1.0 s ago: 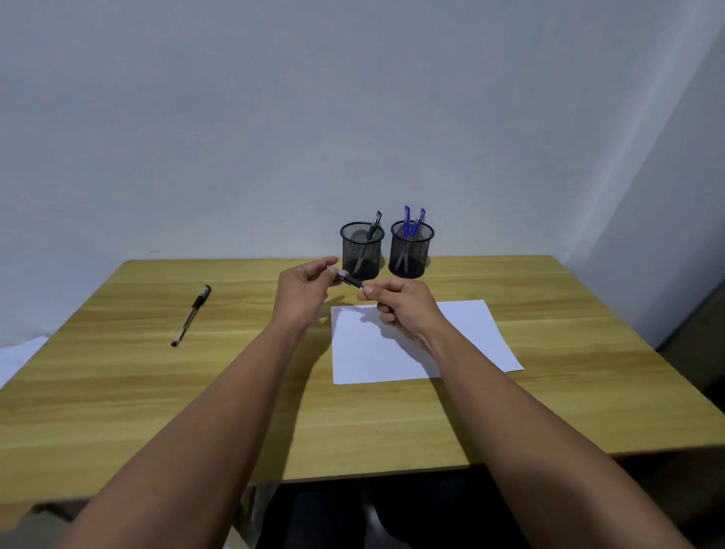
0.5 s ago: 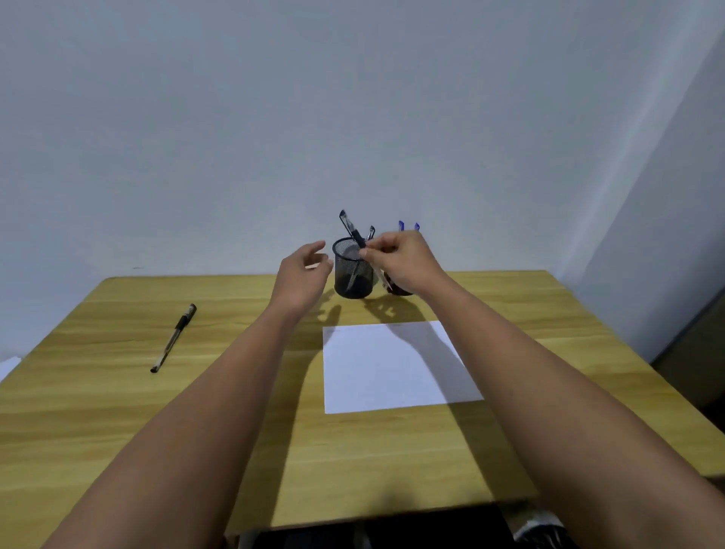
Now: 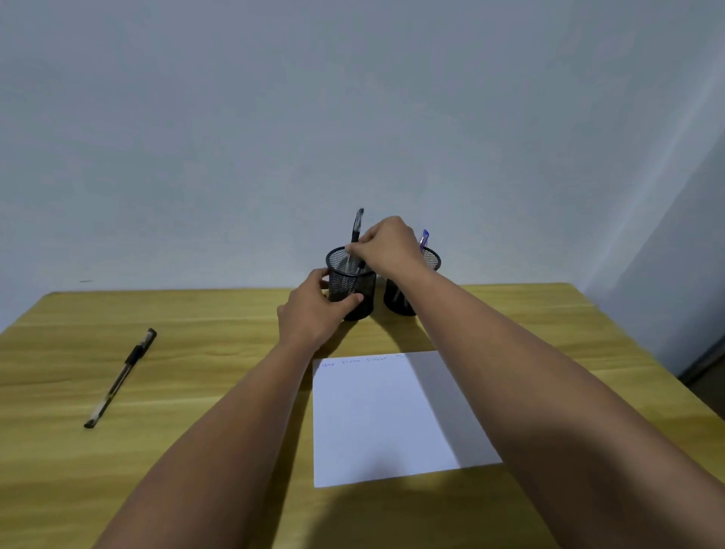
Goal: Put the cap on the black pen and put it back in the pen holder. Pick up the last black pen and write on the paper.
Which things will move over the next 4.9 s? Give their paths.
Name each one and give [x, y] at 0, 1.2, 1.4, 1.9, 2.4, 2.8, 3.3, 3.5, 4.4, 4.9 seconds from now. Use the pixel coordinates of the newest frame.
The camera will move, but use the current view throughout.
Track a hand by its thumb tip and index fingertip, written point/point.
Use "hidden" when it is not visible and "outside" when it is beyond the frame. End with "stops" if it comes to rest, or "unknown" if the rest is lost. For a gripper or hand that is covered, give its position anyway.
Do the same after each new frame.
black pen: [353, 248] [351, 265] stops
black pen: [121, 377] [155, 372] [166, 365] [263, 301] [396, 291] [402, 305] [489, 317] [481, 330] [465, 343] [465, 343]
black pen cap: [148, 338] [145, 346] [142, 351] [237, 333] [367, 309] [372, 326] [282, 358] hidden hidden [280, 361]
left hand: [362, 292]/[332, 270] [143, 353]/[152, 343] [147, 355]/[149, 351] [239, 329]/[238, 323] [358, 300]/[366, 337] [365, 318]/[368, 359] [280, 361]/[274, 350] [319, 382]/[319, 353] [337, 414]/[326, 363] [337, 413]/[326, 362]
right hand: [351, 246]/[361, 255] [154, 361]/[172, 369] [178, 369]/[184, 372] [271, 282]/[276, 290] [397, 264]/[388, 284] [411, 278]/[404, 291] [464, 296]/[464, 313] [446, 313]/[447, 331] [431, 334]/[444, 359] [434, 335]/[447, 360]

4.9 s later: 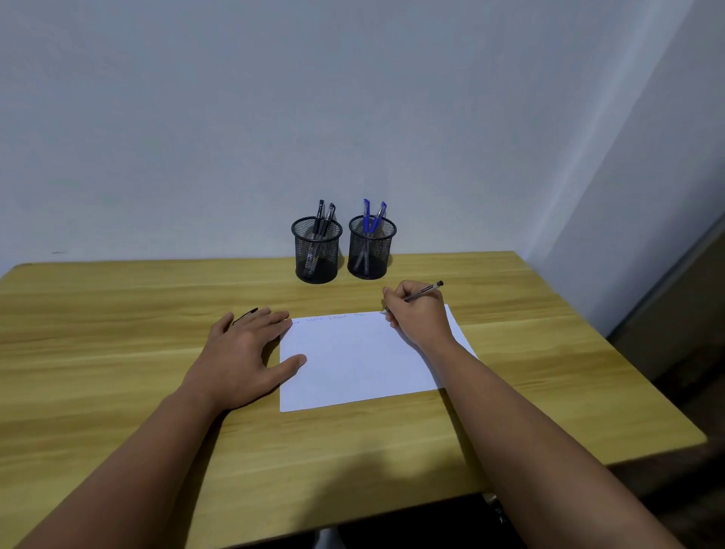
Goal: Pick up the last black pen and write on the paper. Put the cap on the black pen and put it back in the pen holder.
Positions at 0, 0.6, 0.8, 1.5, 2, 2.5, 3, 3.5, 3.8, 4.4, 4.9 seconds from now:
black pen: [412, 297] [423, 292] [419, 293] [413, 295] [419, 293] [417, 293] [433, 289] [424, 285] [395, 267] [304, 307] [319, 304]
black pen cap: [248, 314] [249, 314] [248, 314] [248, 314] [248, 313] [248, 314] [247, 313] [245, 314] [242, 316] [261, 312] [277, 303]
left hand: [299, 356]/[291, 318] [299, 357]/[292, 318] [299, 356]/[291, 318] [299, 355]/[291, 317] [299, 356]/[291, 318] [300, 356]/[290, 318] [299, 355]/[290, 318] [299, 357]/[291, 318] [249, 316]/[241, 300] [257, 320]/[259, 317] [271, 307]/[277, 303]
right hand: [388, 293]/[398, 314] [389, 280]/[400, 311] [388, 294]/[399, 310] [389, 296]/[399, 314] [395, 291]/[406, 312] [399, 296]/[411, 314] [413, 295]/[418, 309] [398, 272]/[406, 290] [377, 250]/[369, 264] [311, 309]/[309, 316] [328, 303]/[324, 307]

